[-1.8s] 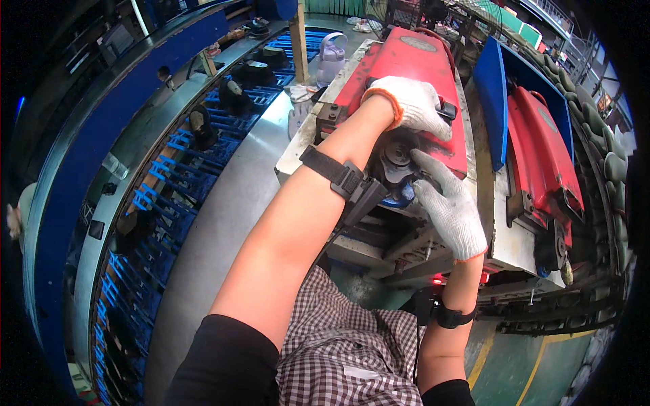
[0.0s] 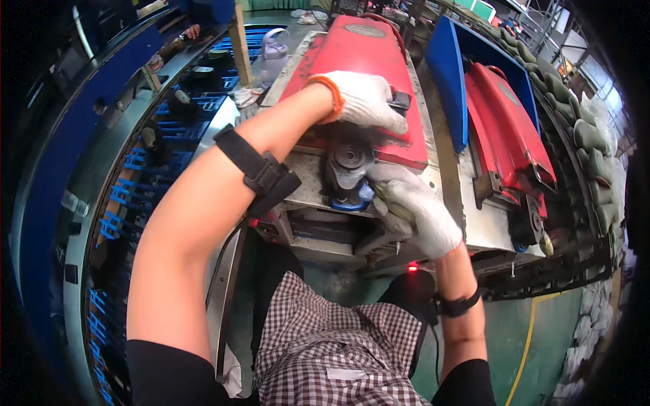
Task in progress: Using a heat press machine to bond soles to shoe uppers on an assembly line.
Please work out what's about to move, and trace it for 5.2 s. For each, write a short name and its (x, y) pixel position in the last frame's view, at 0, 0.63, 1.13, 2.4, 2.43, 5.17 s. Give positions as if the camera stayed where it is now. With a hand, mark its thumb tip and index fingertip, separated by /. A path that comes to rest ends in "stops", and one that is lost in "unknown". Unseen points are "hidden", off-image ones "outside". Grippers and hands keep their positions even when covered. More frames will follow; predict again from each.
red heat press lid: (361, 81) (364, 80) (367, 76) outside stops
locking lever with taped handle: (391, 198) (356, 224) (304, 208) stops
black shoe on green last: hidden hidden hidden (303, 86) (282, 99) hidden
left hand: (408, 133)/(377, 119) (403, 133)/(378, 124) (411, 126)/(386, 108) (249, 116)/(270, 104) (245, 113)/(267, 101) (105, 241)/(107, 253)
right hand: (396, 187)/(373, 171) (356, 197)/(345, 175) (284, 218)/(325, 171) (357, 66)/(325, 68) (343, 72)/(312, 71) (376, 157)/(372, 132)

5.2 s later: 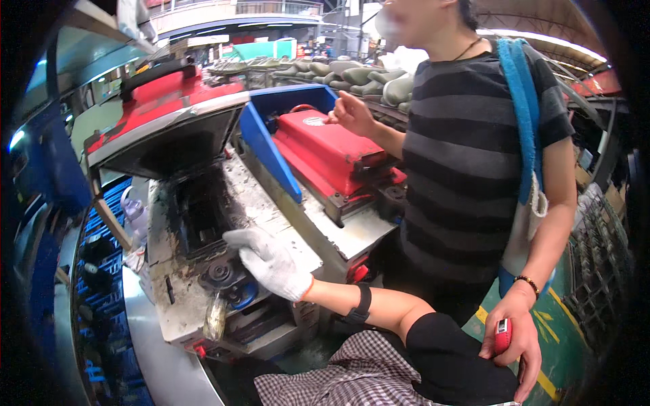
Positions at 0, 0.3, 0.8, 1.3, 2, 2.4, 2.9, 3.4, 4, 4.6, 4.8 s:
red heat press lid: (168, 122) (168, 122) (168, 122) (180, 126) (207, 189) (205, 185) (207, 187) (211, 184) (212, 187) (217, 183) (220, 181)
locking lever with taped handle: (215, 313) (215, 313) (215, 313) (215, 313) (219, 315) (220, 314) (273, 271) stops
black shoe on green last: hidden (132, 315) (204, 201) (201, 197) hidden hidden hidden hidden hidden hidden hidden
left hand: outside (117, 342)/(128, 317) (130, 190)/(101, 150) (180, 73)/(186, 44) (230, 215)/(216, 230) (229, 226)/(215, 232) (229, 226)/(215, 231) (229, 224)/(215, 232) (227, 225)/(212, 232) (223, 216)/(208, 230) (221, 208)/(207, 228)
right hand: (243, 253)/(229, 237) (152, 289)/(149, 264) (195, 187)/(202, 166) (185, 220)/(196, 197) (239, 337)/(222, 336) (218, 313)/(199, 316) (299, 261)/(286, 253) (382, 196)/(383, 185) (415, 179)/(414, 179) (410, 180)/(411, 186) (407, 179)/(408, 184)

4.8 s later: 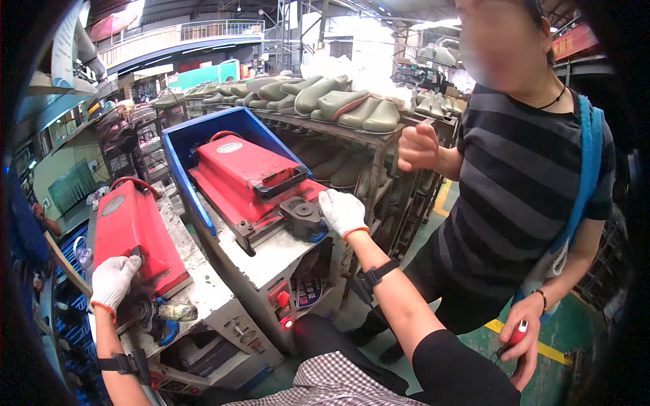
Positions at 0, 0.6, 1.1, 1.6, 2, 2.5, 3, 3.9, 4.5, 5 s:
red heat press lid: (132, 233) (121, 251) stops
red heat press lid: (249, 175) (249, 175) (251, 176) (275, 111) (259, 102) (228, 125) stops
locking lever with taped handle: (178, 312) (178, 312) (178, 312) (178, 312) (178, 312) (179, 311) (180, 311) (167, 318) (174, 326) (168, 318)
locking lever with taped handle: (335, 215) (334, 216) (324, 244) (313, 239) stops
black shoe on green last: hidden hidden hidden (254, 187) (251, 183) (133, 275) outside hidden hidden hidden
left hand: (137, 258)/(133, 277) (173, 227)/(161, 206) (274, 222)/(268, 182) (239, 131)/(231, 105) (226, 110)/(209, 82) (140, 307)/(139, 285) unknown
right hand: (321, 194)/(327, 199) (320, 198)/(326, 203) (315, 244)/(315, 224) (262, 197)/(264, 172) (248, 177)/(257, 168) (172, 285)/(163, 251) (177, 314)/(159, 307) (166, 319)/(151, 311) (166, 326)/(154, 310) (218, 259)/(203, 215)

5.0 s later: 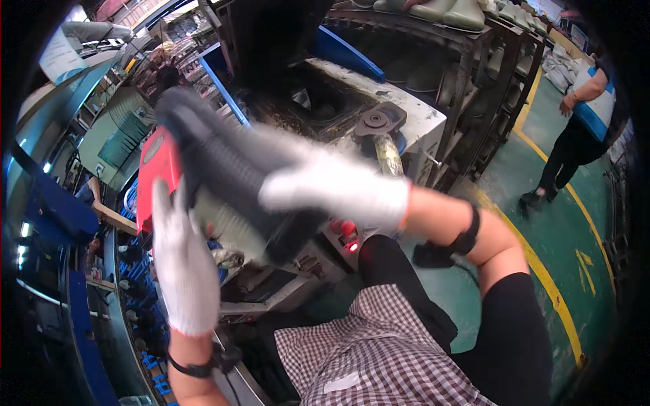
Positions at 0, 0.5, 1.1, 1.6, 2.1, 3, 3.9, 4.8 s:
red heat press lid: (157, 173) (157, 173) (157, 173) (157, 173) (157, 173) (170, 185) (175, 173) (170, 183)
red heat press lid: (269, 30) (267, 30) (301, 34) (308, 93) (307, 82) (299, 82) stops
locking lever with taped handle: (387, 155) (387, 155) (387, 155) (394, 154) (411, 125) (420, 121) stops
black shoe on green last: (239, 178) (321, 91) hidden hidden hidden hidden hidden hidden
left hand: (165, 210)/(171, 175) outside (244, 40)/(242, 12) (300, 142)/(284, 111) (300, 156)/(292, 129) (204, 211)/(192, 218) (203, 206)/(188, 210) (207, 201)/(191, 206)
right hand: (267, 200)/(248, 138) (313, 108)/(304, 84) (340, 142)/(330, 122) (386, 174)/(374, 164) (382, 138)/(369, 126) (217, 251)/(210, 254) (213, 253)/(203, 258) (218, 242)/(209, 247)

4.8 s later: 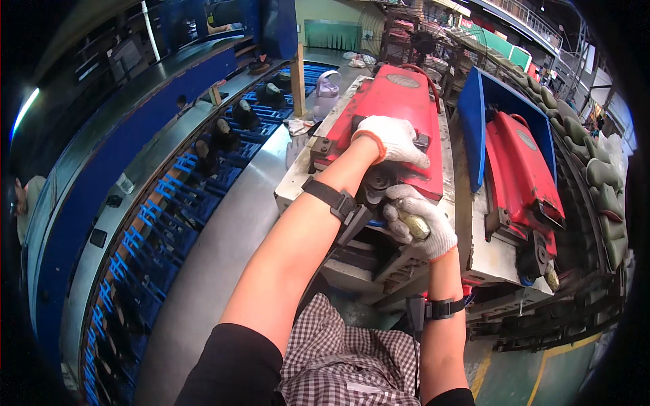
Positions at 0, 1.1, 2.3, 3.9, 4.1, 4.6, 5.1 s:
red heat press lid: (396, 117) (397, 118) (395, 113) (438, 50) (410, 55) stops
locking lever with taped handle: (411, 221) (412, 222) (416, 222) (340, 212) stops
black shoe on green last: hidden hidden hidden hidden (375, 129) (204, 168) (179, 166)
left hand: (427, 167)/(401, 151) (422, 167)/(401, 153) (425, 170)/(408, 152) (401, 98)/(392, 48) (310, 130)/(320, 125) (212, 162)/(208, 162) (188, 171)/(165, 174)
right hand: (409, 200)/(392, 191) (411, 200)/(393, 191) (416, 200)/(397, 193) (389, 119)/(390, 114) (393, 104)/(376, 111) (440, 185)/(441, 164) (445, 221)/(448, 205)

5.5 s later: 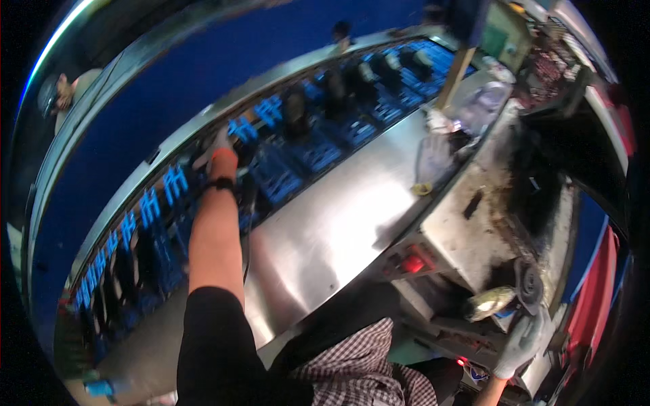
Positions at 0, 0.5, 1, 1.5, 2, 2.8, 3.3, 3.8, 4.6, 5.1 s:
red heat press lid: (584, 132) (584, 132) (584, 132) (590, 148) (558, 187) (547, 188) (550, 186) (555, 195) stops
black shoe on green last: hidden hidden hidden hidden hidden hidden hidden hidden (570, 333) (584, 336)
black shoe on green last: (211, 150) (288, 176) (551, 219) (547, 198) hidden hidden hidden hidden hidden hidden
left hand: (224, 128)/(200, 169) (242, 156)/(265, 146) (537, 181)/(530, 138) unknown
right hand: (528, 320)/(539, 306) (540, 301)/(545, 284) (566, 191)/(542, 186) (523, 177)/(540, 170) (468, 331)/(466, 309) (530, 351)/(526, 324) (556, 391)/(558, 387) (556, 384)/(561, 381) (575, 329)/(588, 315) (599, 336)/(594, 324)

